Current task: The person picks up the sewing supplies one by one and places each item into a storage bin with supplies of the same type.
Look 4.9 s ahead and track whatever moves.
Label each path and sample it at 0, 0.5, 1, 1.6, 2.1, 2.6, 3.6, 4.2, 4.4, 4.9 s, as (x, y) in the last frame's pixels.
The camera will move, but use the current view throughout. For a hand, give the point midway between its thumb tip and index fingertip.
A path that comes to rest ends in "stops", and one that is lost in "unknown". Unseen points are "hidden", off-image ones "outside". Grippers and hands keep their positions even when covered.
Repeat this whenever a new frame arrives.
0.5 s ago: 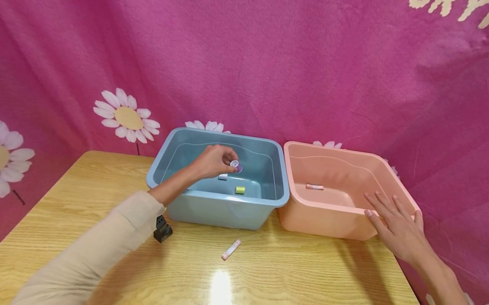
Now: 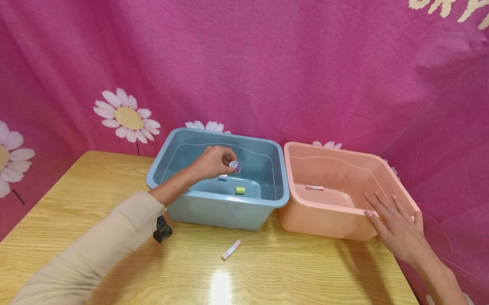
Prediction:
purple thread spool: (235, 166) (235, 167) (229, 190) (229, 190) (229, 190) hidden hidden hidden hidden hidden

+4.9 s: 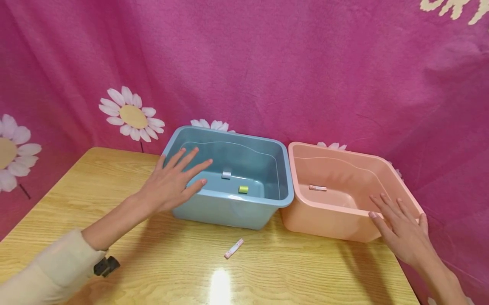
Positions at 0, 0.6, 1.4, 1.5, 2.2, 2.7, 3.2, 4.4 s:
right hand: (369, 200) (364, 196) (334, 210) (325, 216) (272, 240) (251, 245) (241, 245) (239, 248)

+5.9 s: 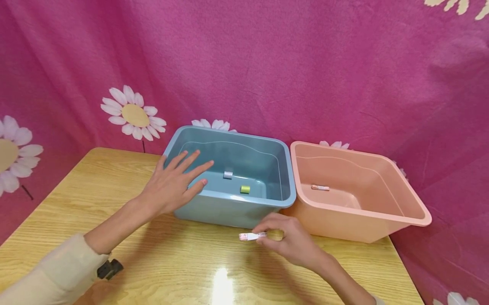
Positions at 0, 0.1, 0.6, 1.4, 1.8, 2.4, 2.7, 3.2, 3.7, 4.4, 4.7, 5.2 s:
small pink and white tube: (252, 236) (256, 234) (284, 222) (326, 194) (335, 188) (341, 186) (343, 186) (340, 183) (337, 182) (337, 183) (336, 183) hidden
right hand: (258, 234) (262, 233) (287, 221) (327, 196) (336, 190) (341, 189) (342, 188) (341, 184) stops

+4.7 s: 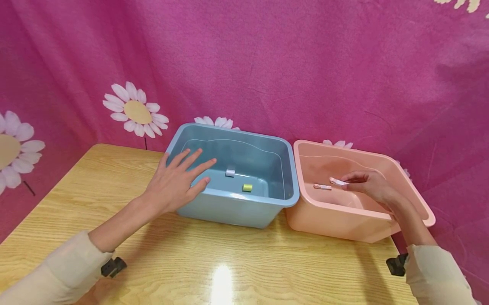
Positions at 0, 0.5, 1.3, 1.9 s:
right hand: (340, 183) (342, 181) (341, 173) unknown

